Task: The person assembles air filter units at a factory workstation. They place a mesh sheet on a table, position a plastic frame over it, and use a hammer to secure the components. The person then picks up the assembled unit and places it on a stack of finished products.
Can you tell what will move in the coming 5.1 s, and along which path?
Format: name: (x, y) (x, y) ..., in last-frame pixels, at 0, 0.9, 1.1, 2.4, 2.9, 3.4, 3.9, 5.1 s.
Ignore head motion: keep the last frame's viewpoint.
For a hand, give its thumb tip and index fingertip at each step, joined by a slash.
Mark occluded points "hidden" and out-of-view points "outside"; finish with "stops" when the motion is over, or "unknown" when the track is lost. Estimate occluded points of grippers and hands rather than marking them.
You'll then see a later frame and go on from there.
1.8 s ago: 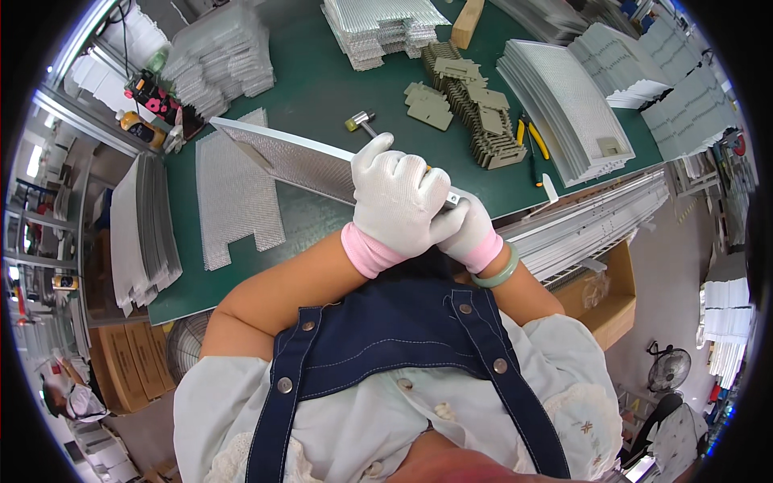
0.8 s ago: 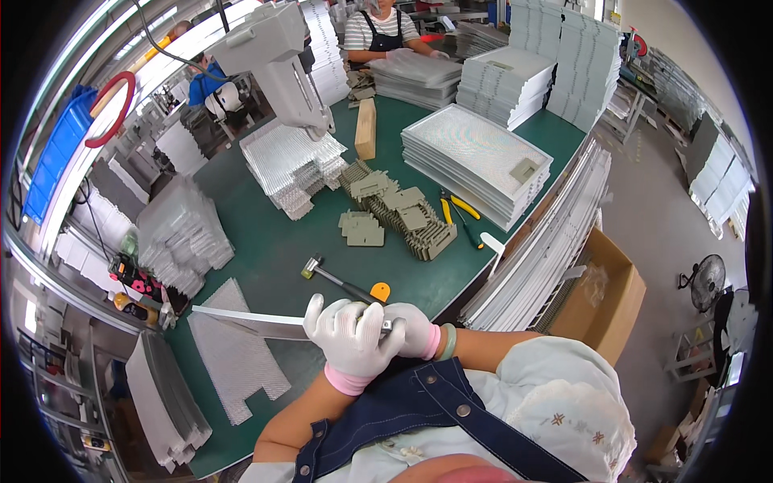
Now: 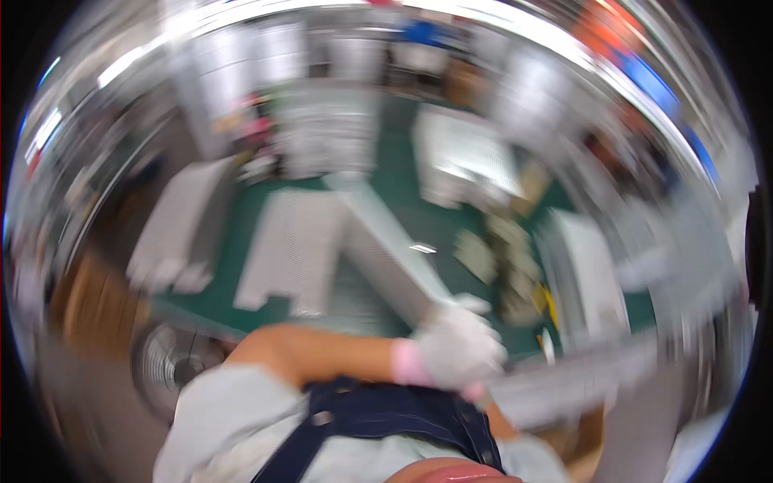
framed metal mesh filter: (389, 251) (670, 286) (671, 247) (592, 266) stops
notched metal mesh sheet: (294, 249) (294, 249) (294, 249) (294, 249) (304, 245) (338, 270) (337, 269) (344, 267)
left hand: (480, 374)/(478, 366) (263, 331)/(247, 304) (268, 324)/(255, 298) (269, 326)/(253, 295) (270, 271)/(258, 266) (308, 302)/(292, 293) (308, 299)/(288, 282) (315, 271)/(299, 253)
right hand: (440, 351)/(446, 336) (648, 364)/(643, 351) (664, 298)/(664, 288) (414, 160)/(416, 179) (332, 282)/(347, 274) (382, 307)/(395, 289) (374, 312)/(396, 292) (374, 312)/(383, 287)

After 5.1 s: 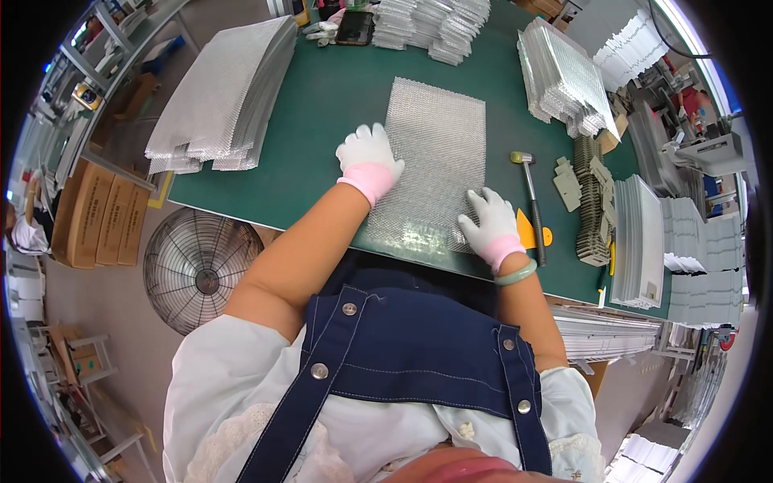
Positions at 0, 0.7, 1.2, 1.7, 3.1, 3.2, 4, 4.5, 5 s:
left hand: (396, 158)/(376, 134) (404, 163)/(392, 133) (401, 182)/(375, 154) (403, 179)/(377, 157) (414, 220)/(404, 172) (414, 221)/(403, 172) (401, 216)/(403, 178) (395, 219)/(402, 175) (389, 231)/(400, 184)
right hand: (461, 219)/(472, 192) (463, 223)/(471, 195) (455, 219)/(482, 188) (452, 223)/(482, 191) (447, 261)/(474, 215) (446, 259)/(473, 214) (450, 220)/(466, 186) (448, 221)/(468, 189) (438, 232)/(462, 197)

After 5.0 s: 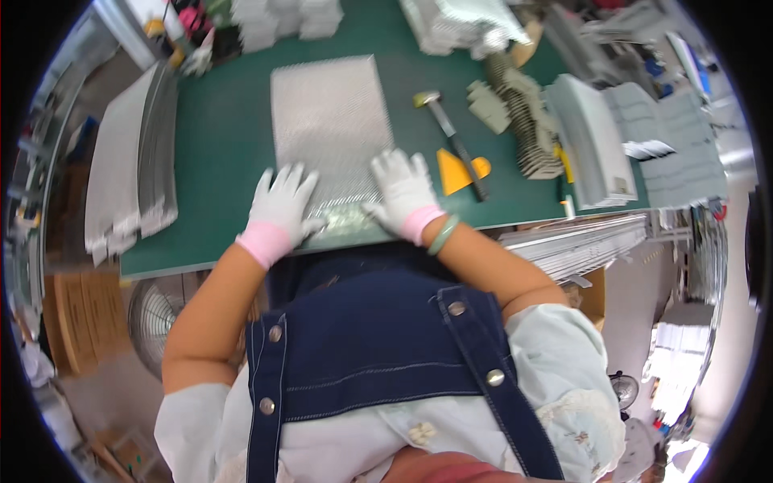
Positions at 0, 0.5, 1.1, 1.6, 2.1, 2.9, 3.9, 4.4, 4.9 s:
notched metal mesh sheet: (332, 139) (332, 139) (332, 139) (348, 155) (349, 161) (346, 170) (347, 176) (353, 182) (358, 166)
gray-green plastic latch plate: hidden hidden hidden (414, 203) (416, 258) (365, 248) (364, 246) (370, 233) (372, 233)
left hand: (318, 221)/(310, 174) (307, 217)/(306, 174) (308, 219)/(305, 179) (319, 236)/(319, 202) (305, 250)/(328, 261) (326, 235)/(329, 234) (341, 249)/(349, 253) (334, 233)/(326, 244) (370, 210)/(373, 162)
right hand: (366, 204)/(377, 161) (500, 104)/(514, 89) (521, 86)/(520, 85) (431, 199)/(431, 197) (418, 274)/(418, 261) (374, 251)/(359, 248) (402, 232)/(391, 233) (389, 251)/(376, 262) (369, 233)/(356, 251)

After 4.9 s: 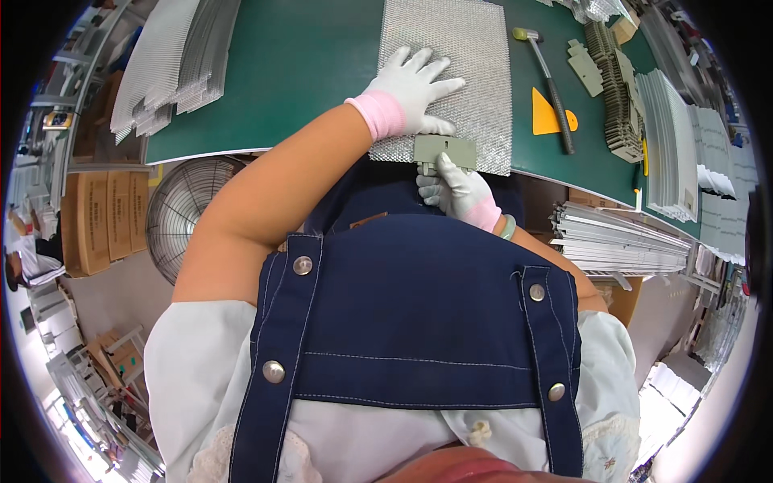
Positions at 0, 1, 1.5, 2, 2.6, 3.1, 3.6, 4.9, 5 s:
notched metal mesh sheet: (446, 76) (449, 95) (446, 83) (456, 85) (442, 72) (440, 75) (439, 74) (446, 70) (447, 70)
gray-green plastic latch plate: (444, 152) (457, 173) (458, 164) (470, 165) (452, 153) (452, 154) (442, 151) (443, 145) (444, 143)
left hand: (447, 128)/(460, 78) (440, 136)/(461, 104) (441, 131)/(462, 99) (386, 8)/(389, 26) (393, 43)/(375, 33) (406, 55)/(377, 22) (405, 44)/(364, 21) (414, 62)/(399, 34) (411, 54)/(397, 31)
right hand: (443, 150)/(421, 168) (460, 170)/(442, 182) (458, 161)/(439, 181) (503, 73)/(518, 66) (483, 89)/(499, 69) (464, 88)/(501, 58) (459, 90)/(494, 60) (473, 83)/(500, 63) (481, 79)/(506, 61)

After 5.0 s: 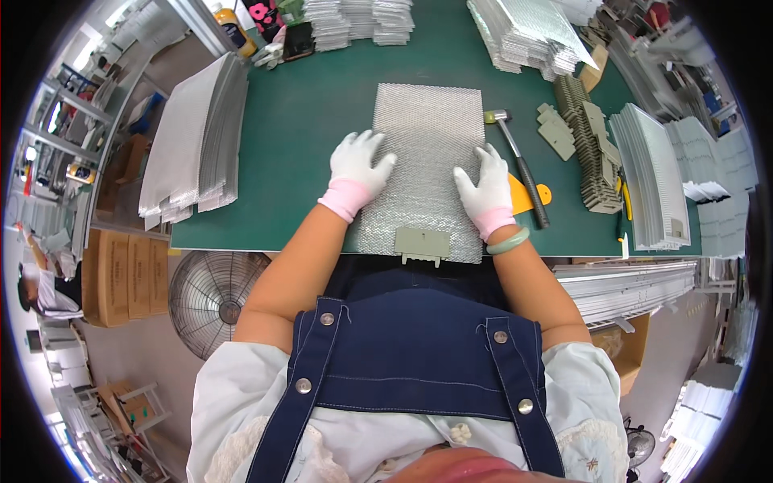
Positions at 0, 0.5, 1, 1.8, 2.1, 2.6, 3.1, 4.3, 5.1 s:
notched metal mesh sheet: (424, 169) (427, 170) (427, 170) (417, 150) (413, 152) (408, 161) stops
gray-green plastic latch plate: (423, 243) (420, 244) (420, 244) (420, 220) (425, 227) stops
bendable aluminum frame strip: hidden hidden hidden hidden hidden (577, 311) (484, 360) (466, 286) (464, 299)
left hand: (392, 157)/(379, 134) (396, 165)/(383, 138) (379, 160)/(368, 132) (418, 181)/(408, 134) (415, 218)/(413, 169) (470, 299)/(501, 252) (225, 143)/(255, 150) (371, 249)/(374, 254) (361, 277)/(369, 272)
right hand: (455, 172)/(478, 148) (451, 175)/(479, 153) (536, 212)/(548, 192) (563, 294)/(566, 297) (568, 292)/(570, 289) (551, 319)/(538, 306) (655, 323)/(658, 298) (482, 251)/(491, 235) (478, 257)/(475, 253)

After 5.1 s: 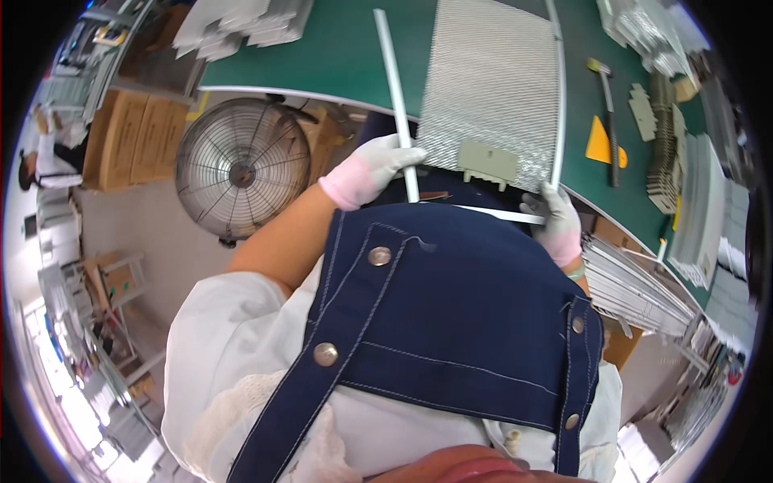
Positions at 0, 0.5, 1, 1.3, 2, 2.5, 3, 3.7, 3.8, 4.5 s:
notched metal mesh sheet: (490, 89) (490, 89) (496, 105) (495, 117) (487, 117) (491, 120) (497, 125) (503, 114) (504, 112) (529, 54)
gray-green plastic latch plate: (488, 163) (488, 163) (485, 150) (483, 165) (480, 165) (487, 164) (487, 174) (485, 191) (479, 188) (480, 201)
bendable aluminum frame strip: (522, 217) (518, 216) (515, 205) (521, 207) (520, 200) (524, 202) (524, 205) (531, 227) (526, 229) (589, 173)
left hand: (426, 151)/(430, 152) (421, 152)/(422, 152) (430, 123)/(431, 115) (427, 141)/(432, 131) (430, 132)/(434, 132) (439, 150)/(448, 132) (448, 145)/(457, 149) (436, 139)/(444, 130) (438, 116)/(442, 115) outside
right hand: (546, 182)/(540, 180) (547, 182)/(537, 180) (541, 174)/(536, 171) (544, 173)/(538, 164) (535, 172)/(529, 166) (537, 172)/(526, 166) (537, 169)/(526, 165) (558, 171)/(543, 163) (548, 173)/(535, 163) (559, 185)/(555, 147)

